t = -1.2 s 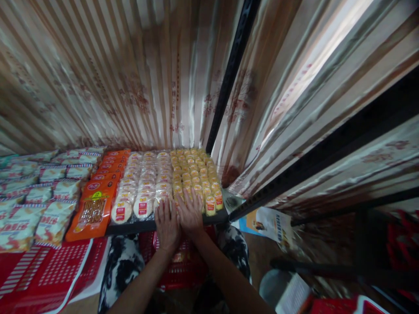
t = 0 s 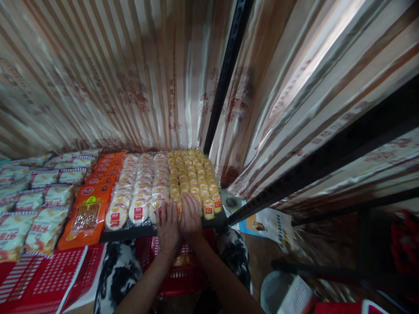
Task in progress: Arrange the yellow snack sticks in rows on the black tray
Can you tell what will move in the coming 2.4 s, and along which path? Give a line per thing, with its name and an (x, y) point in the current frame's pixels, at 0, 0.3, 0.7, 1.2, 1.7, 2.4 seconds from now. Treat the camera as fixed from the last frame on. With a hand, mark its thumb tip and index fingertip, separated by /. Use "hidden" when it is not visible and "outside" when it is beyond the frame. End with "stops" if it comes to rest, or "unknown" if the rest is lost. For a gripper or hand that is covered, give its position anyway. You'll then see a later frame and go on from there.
left hand: (176, 219)/(175, 204) (176, 218)/(173, 203) (176, 217)/(175, 202) (178, 217)/(175, 203) (172, 227)/(166, 212) (160, 224)/(163, 209)
right hand: (181, 210)/(182, 197) (183, 210)/(184, 196) (183, 210)/(184, 196) (184, 211)/(180, 198) (187, 230)/(181, 216) (181, 229)/(173, 214)

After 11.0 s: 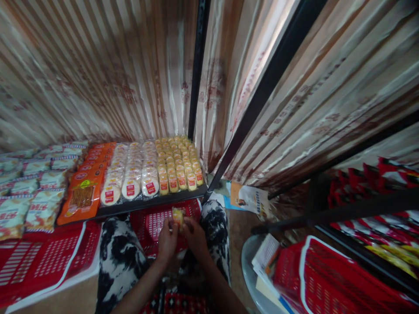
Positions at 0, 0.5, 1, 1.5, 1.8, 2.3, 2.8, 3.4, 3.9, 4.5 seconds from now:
yellow wrapped snack stick: (178, 216) (182, 208) (185, 193) (186, 188) (184, 187) (185, 186) (186, 186) (183, 179) stops
left hand: (176, 223)/(175, 222) (181, 216)/(179, 215) (182, 201)/(182, 196) (181, 196)/(182, 190) (180, 196)/(181, 187) (180, 196)/(182, 185) (182, 193)/(187, 182) (183, 190)/(187, 180) stops
right hand: (185, 225)/(182, 219) (188, 217)/(186, 210) (191, 201)/(189, 191) (191, 196)/(190, 185) (191, 195)/(189, 184) (191, 194)/(188, 185) (194, 191)/(192, 180) (191, 179)/(195, 168) stops

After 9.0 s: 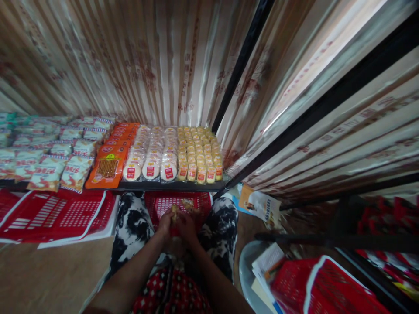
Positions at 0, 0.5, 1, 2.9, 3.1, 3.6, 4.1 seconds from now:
yellow wrapped snack stick: (175, 213) (175, 211) (175, 211) (184, 209) (184, 210) (184, 212) (187, 214)
right hand: (178, 218)/(176, 212) (182, 215)/(180, 208) (183, 213)/(180, 207) (188, 211)/(185, 206) (189, 210)/(186, 207) (191, 210)/(191, 199) (190, 206)/(195, 195)

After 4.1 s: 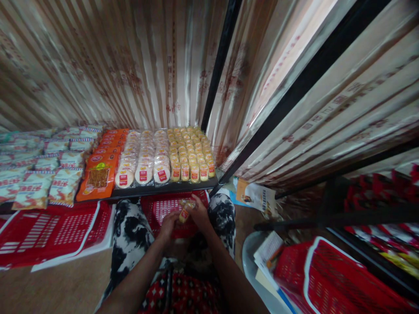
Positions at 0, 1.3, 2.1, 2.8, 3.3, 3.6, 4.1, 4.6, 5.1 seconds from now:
yellow wrapped snack stick: (185, 215) (185, 203) (185, 187) (185, 181) (185, 180) (185, 181) (186, 181) (186, 179) (186, 176)
left hand: (180, 214)/(183, 213) (182, 206)/(182, 203) (183, 189)/(182, 186) (183, 186)/(182, 181) (182, 185)/(180, 179) (182, 186)/(182, 181) (186, 187)/(186, 179) stops
right hand: (187, 207)/(191, 195) (189, 208)/(189, 202) (191, 195)/(188, 185) (190, 192)/(188, 180) (191, 192)/(188, 181) (192, 192)/(188, 181) (192, 192)/(188, 182) (199, 186)/(197, 174) (196, 173)/(201, 162)

